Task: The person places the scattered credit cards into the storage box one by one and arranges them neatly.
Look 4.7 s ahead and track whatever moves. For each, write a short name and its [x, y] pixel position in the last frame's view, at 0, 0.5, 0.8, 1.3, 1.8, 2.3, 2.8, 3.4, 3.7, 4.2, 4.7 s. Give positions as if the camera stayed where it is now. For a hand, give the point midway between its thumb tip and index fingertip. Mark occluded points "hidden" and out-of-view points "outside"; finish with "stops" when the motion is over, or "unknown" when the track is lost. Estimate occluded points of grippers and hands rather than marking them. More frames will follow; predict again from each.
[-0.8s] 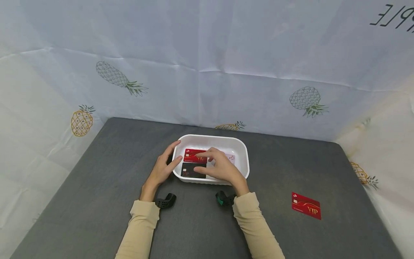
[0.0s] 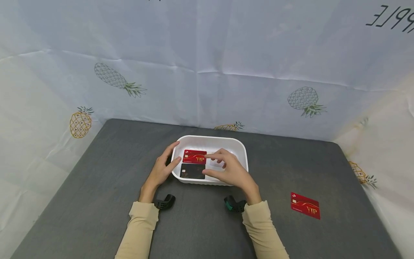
right hand: [204, 167] [212, 167] [216, 168] [224, 171] [237, 175] [253, 179] [270, 185] [291, 193] [299, 194] [302, 202] [302, 204]

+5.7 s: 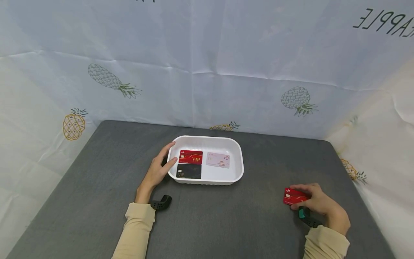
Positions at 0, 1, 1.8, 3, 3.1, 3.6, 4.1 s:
red VIP card: [298, 199] [289, 182] [281, 176] [249, 162] [245, 161] [227, 160] [216, 164]
right hand: [294, 197] [285, 183] [276, 175] [244, 164] [240, 163] [222, 162] [212, 167]

